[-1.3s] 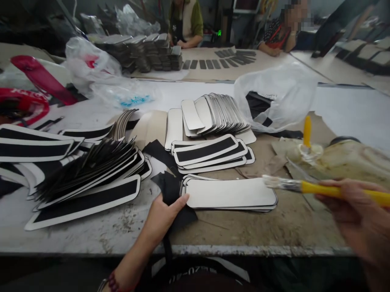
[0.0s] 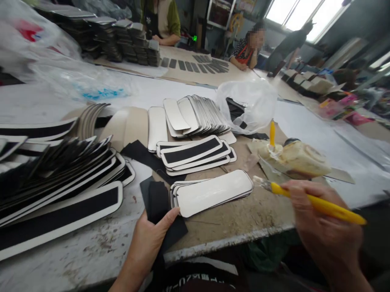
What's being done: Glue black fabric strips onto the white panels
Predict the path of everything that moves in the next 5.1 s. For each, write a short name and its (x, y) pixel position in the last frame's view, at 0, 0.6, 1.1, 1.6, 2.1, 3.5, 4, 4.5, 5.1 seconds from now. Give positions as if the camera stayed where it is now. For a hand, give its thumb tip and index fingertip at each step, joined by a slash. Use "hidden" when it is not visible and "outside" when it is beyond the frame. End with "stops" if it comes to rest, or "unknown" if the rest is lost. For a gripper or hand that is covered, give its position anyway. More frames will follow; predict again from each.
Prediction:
yellow-handled glue brush: (302, 198) (211, 214) (229, 239) (253, 236) (272, 255) (314, 255) (235, 259) (213, 244) (231, 200)
bunch of black fabric strips: (161, 211) (186, 245) (182, 260) (177, 246) (169, 250) (161, 255) (160, 269) (167, 255) (151, 223)
single black fabric strip: hidden hidden (192, 237) (210, 239) (219, 231) (244, 273) (215, 273) (199, 259) (221, 217)
left hand: (177, 206)/(170, 205) (200, 235)/(198, 247) (198, 229)/(199, 240) (188, 215)/(192, 219) (169, 211)/(168, 210) (154, 214)/(159, 215) outside/(191, 258) (202, 271)/(191, 274) (176, 212)/(169, 213)
right hand: (295, 192)/(288, 189) (189, 225)/(201, 231) (210, 246)/(201, 229) (226, 239)/(218, 240) (238, 238)/(230, 230) (340, 284)/(287, 256) (211, 285)/(241, 277) (192, 263)/(207, 268) (213, 207)/(225, 217)

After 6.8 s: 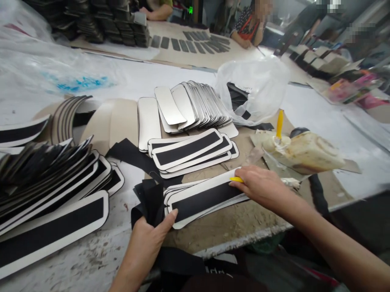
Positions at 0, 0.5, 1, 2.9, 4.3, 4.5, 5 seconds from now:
white rounded panel: (210, 197) (210, 197) (210, 197) (225, 208) (223, 231) (217, 226) (203, 218)
yellow-handled glue brush: (262, 182) (256, 177) (264, 177) (287, 198) (286, 236) (283, 227) (276, 223)
bunch of black fabric strips: (151, 211) (153, 206) (152, 205) (146, 265) (144, 271) (144, 271) (134, 263)
single black fabric strip: (208, 199) (206, 197) (206, 197) (224, 207) (221, 228) (216, 224) (202, 216)
left hand: (177, 209)/(171, 215) (177, 207)/(169, 223) (179, 204)/(172, 216) (158, 227)/(156, 215) (161, 237)/(161, 223) (159, 234)/(159, 231) (159, 228)/(153, 237)
right hand: (233, 182)/(239, 183) (229, 180)/(233, 179) (236, 176)/(240, 173) (266, 186)/(260, 176) (269, 208)/(254, 205) (263, 206)/(254, 206) (259, 197)/(264, 210)

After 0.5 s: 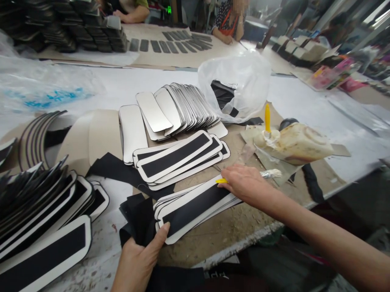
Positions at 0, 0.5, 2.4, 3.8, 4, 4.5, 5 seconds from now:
white rounded panel: (201, 206) (201, 206) (218, 218) (217, 245) (211, 240) (195, 233) (196, 222)
yellow-handled glue brush: (249, 178) (257, 176) (281, 197) (283, 240) (279, 229) (272, 226) (271, 222)
bunch of black fabric strips: (141, 225) (140, 224) outside outside outside outside hidden
single black fabric strip: (200, 205) (200, 205) (217, 217) (215, 241) (210, 236) (194, 230) (196, 219)
left hand: (169, 222)/(162, 241) (171, 219)/(165, 231) (146, 252)/(146, 234) (149, 264)/(151, 244) (146, 260)/(150, 254) (147, 253)/(143, 262) unknown
right hand: (222, 184)/(227, 182) (229, 178)/(233, 174) (258, 188)/(252, 176) (263, 213)/(248, 209) (257, 210)/(249, 210) (252, 201)/(260, 213) (245, 202)/(249, 206)

